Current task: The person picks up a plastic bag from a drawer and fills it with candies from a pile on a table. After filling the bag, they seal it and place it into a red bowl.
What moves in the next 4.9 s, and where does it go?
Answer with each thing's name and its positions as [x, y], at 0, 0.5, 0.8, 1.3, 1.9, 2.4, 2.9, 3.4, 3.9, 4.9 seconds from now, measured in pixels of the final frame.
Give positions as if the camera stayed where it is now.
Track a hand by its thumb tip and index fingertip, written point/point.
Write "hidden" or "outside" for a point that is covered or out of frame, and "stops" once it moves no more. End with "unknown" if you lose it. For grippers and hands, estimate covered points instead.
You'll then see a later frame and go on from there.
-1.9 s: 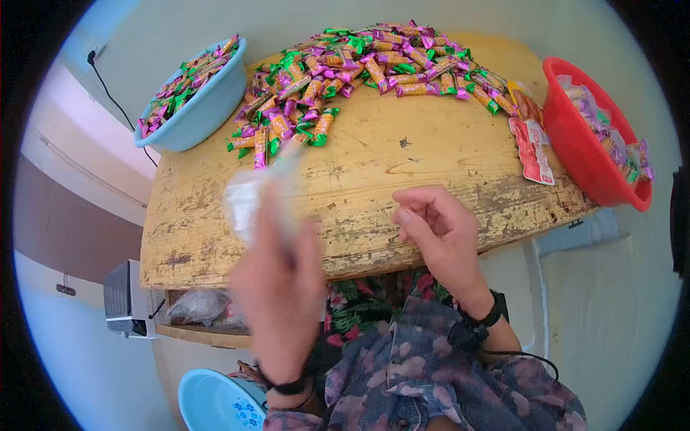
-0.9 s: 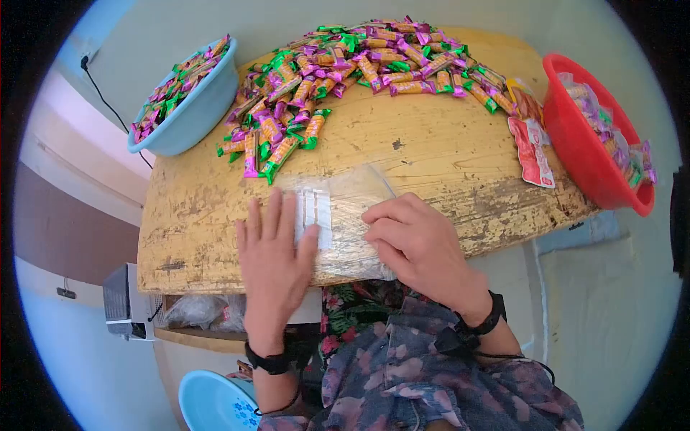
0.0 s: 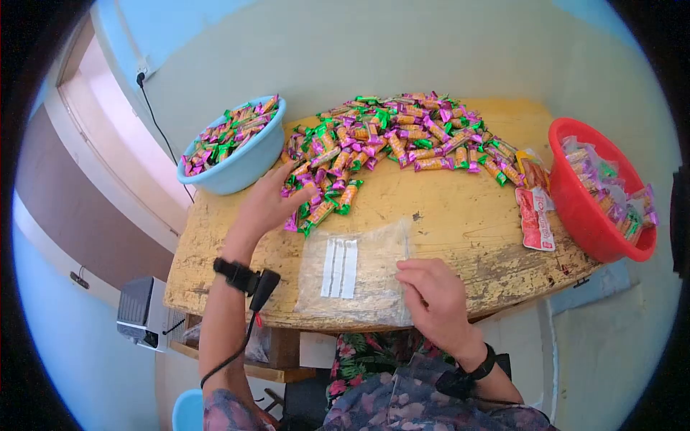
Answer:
clear zip bag with white label: [354, 274] [361, 269] [371, 268] [369, 267] [348, 263] [343, 264] [345, 264] [362, 261] [349, 265] [345, 266]
purple-ended wrapped candy: hidden hidden hidden [419, 222] [419, 222] [417, 225] [421, 274] [393, 285] [358, 281] [333, 289]
left hand: [313, 193]/[291, 163] [389, 192]/[373, 152] [432, 214]/[430, 172] [388, 280]/[382, 249] [387, 297]/[377, 290] [377, 291]/[371, 291] [378, 290]/[376, 288] [410, 308]/[410, 298] [396, 309]/[393, 299] [377, 301]/[373, 298]
right hand: [409, 285]/[402, 276] [396, 294]/[393, 283] [399, 295]/[398, 285] [405, 292]/[397, 275] [444, 229]/[442, 217] [438, 221]/[437, 214] [443, 290]/[443, 287] [422, 288]/[412, 283] [387, 288]/[376, 269] [434, 210]/[418, 195]

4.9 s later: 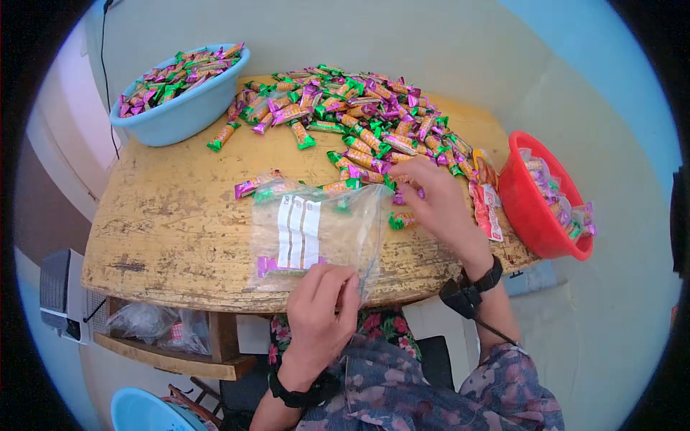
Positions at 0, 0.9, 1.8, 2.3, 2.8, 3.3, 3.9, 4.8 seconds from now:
clear zip bag with white label: [316, 237] [319, 236] [341, 254] [350, 253] [351, 251] [349, 251] [352, 249] [354, 248]
purple-ended wrapped candy: [289, 265] [291, 268] [313, 275] [327, 281] [330, 282] [328, 280] hidden hidden
purple-ended wrapped candy: hidden [405, 254] [348, 259] [331, 255] [337, 254] [337, 254] hidden hidden
pair of purple-ended wrapped candies: hidden [412, 189] [412, 189] [412, 189] [413, 188] [415, 186] [468, 197] [414, 263]
left hand: [352, 278]/[350, 275] [361, 278]/[361, 271] [284, 281]/[255, 247] [301, 274]/[281, 238] [315, 275]/[318, 253] [310, 274]/[314, 253] [402, 284]/[388, 264] [367, 278]/[363, 271]
right hand: [408, 188]/[395, 170] [409, 270]/[408, 248] [381, 270]/[378, 251] [412, 244]/[406, 236] [405, 195]/[424, 184] [426, 198]/[432, 182] [471, 215]/[479, 196] [437, 270]/[434, 249]

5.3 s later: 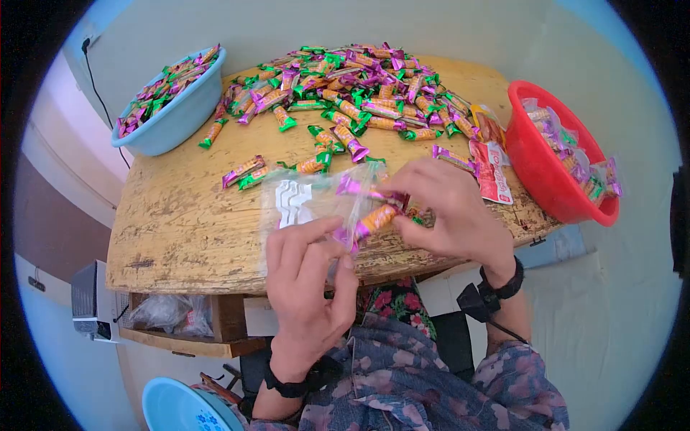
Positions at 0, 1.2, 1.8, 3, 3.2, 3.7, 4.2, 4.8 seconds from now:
clear zip bag with white label: [318, 215] [315, 221] [323, 223] [316, 221] [324, 222] [329, 218] [332, 220] [326, 217]
pair of purple-ended wrapped candies: [369, 207] [344, 218] [331, 213] hidden hidden hidden hidden hidden
purple-ended wrapped candy: [350, 142] [350, 142] [350, 142] [350, 142] [350, 142] [349, 141] [392, 148] [412, 205]
left hand: [337, 259]/[338, 251] [279, 245]/[253, 207] [297, 247]/[262, 201] [306, 246]/[295, 204] [312, 247]/[307, 210] [313, 252]/[312, 214] [299, 247]/[299, 207] [382, 240]/[367, 232]
right hand: [400, 218]/[391, 188] [390, 237]/[390, 214] [380, 215]/[386, 213] [363, 211]/[350, 199] [373, 163]/[360, 150] [360, 155]/[360, 143] [407, 174]/[407, 150] [429, 226]/[432, 209]

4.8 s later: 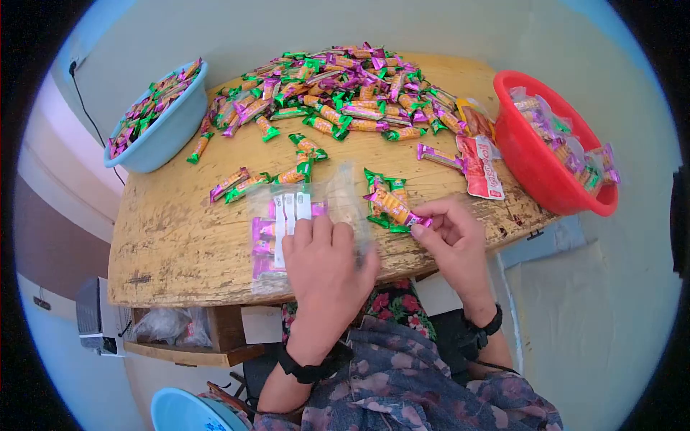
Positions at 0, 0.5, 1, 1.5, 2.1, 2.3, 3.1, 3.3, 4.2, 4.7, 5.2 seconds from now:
clear zip bag with white label: [307, 226] [302, 232] [296, 237] [290, 237] [310, 240] [311, 240] [316, 240] [308, 242] [313, 238] stops
purple-ended wrapped candy: [396, 208] [382, 229] [378, 239] [315, 208] [308, 205] [308, 204] [310, 202] [309, 202] [309, 199] [299, 192] [302, 193]
purple-ended wrapped candy: [440, 157] [440, 157] [440, 157] [440, 157] [440, 157] [440, 157] [437, 161] [436, 157] [365, 217] [373, 197] [402, 220]
left hand: [366, 246]/[348, 239] [341, 256]/[335, 257] [340, 261]/[336, 256] [354, 261]/[352, 256] [307, 272]/[291, 235] [303, 273]/[283, 236] [289, 278]/[265, 241] [278, 296]/[264, 272] [297, 292]/[295, 283] [305, 293]/[298, 278] [309, 296]/[296, 277]
right hand: [413, 229]/[416, 212] [409, 243]/[408, 229] [406, 248]/[403, 235] [326, 216]/[334, 161] [345, 193]/[348, 170] [354, 191]/[350, 170] [455, 176]/[451, 162] [444, 175]/[444, 156] [380, 227]/[369, 203] [380, 215]/[379, 185] [414, 233]/[414, 216]

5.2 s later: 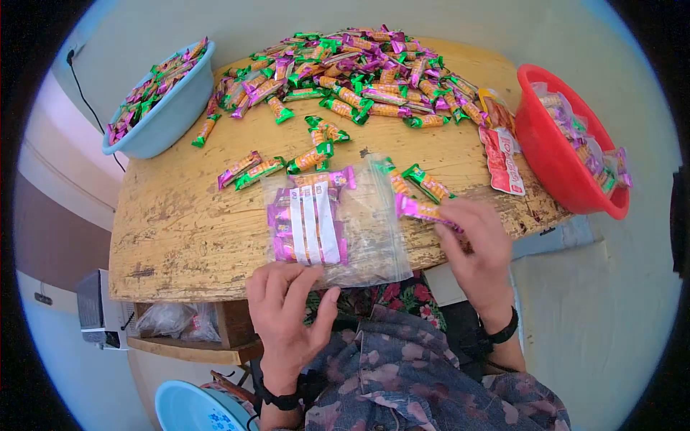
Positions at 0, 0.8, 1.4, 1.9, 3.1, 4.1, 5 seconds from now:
clear zip bag with white label: [334, 224] [329, 229] [328, 236] [328, 238] [337, 226] [351, 218] [330, 214]
purple-ended wrapped candy: [323, 180] [332, 185] [324, 194] [324, 197] [332, 180] [345, 175] hidden
purple-ended wrapped candy: [428, 212] [409, 251] [347, 269] [344, 276] [346, 272] hidden hidden
left hand: [330, 292]/[317, 272] [381, 269]/[376, 266] [394, 277]/[390, 264] [315, 302]/[261, 255] [329, 286]/[293, 246] [376, 256]/[340, 196] [303, 197]/[274, 159]
right hand: [442, 227]/[444, 209] [427, 264]/[428, 249] [396, 266]/[375, 251] [386, 267]/[375, 251] [386, 266]/[390, 216] [418, 261]/[413, 230] [347, 180]/[344, 137]

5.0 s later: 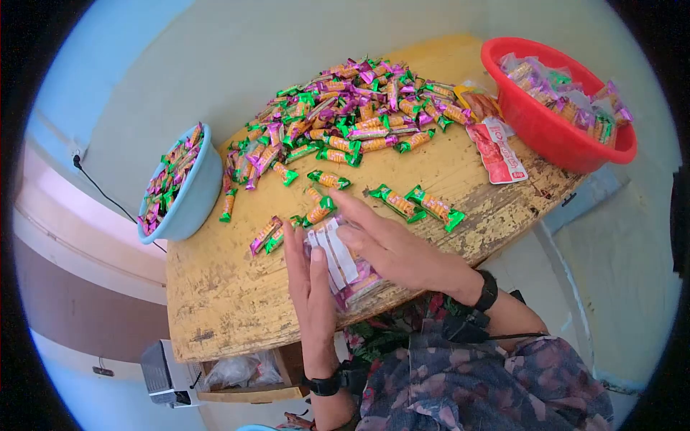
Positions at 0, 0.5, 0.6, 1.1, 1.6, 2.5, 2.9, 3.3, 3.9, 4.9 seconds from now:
clear zip bag with white label: [343, 259] [356, 239] [358, 239] [355, 243] [363, 247] [352, 251] [353, 249] [360, 248] [364, 248] [370, 240]
purple-ended wrapped candy: hidden hidden hidden hidden hidden [373, 145] [373, 145] [373, 145] [420, 148] [456, 180]
left hand: [316, 250]/[287, 223] [386, 269]/[347, 228] [386, 268]/[347, 228] [352, 272]/[319, 240] [346, 273]/[320, 244] [350, 275]/[321, 244] [355, 274]/[322, 245] [355, 273]/[323, 245] [338, 281]/[318, 253] [417, 257]/[391, 257]
right hand: [345, 229]/[336, 190] [388, 241]/[383, 201] [392, 241]/[386, 203] [400, 248]/[389, 228] [456, 150]/[452, 141] [410, 144]/[405, 122] [413, 151]/[418, 128] [421, 141]/[423, 116] [430, 157]/[424, 135] [458, 199]/[452, 174]

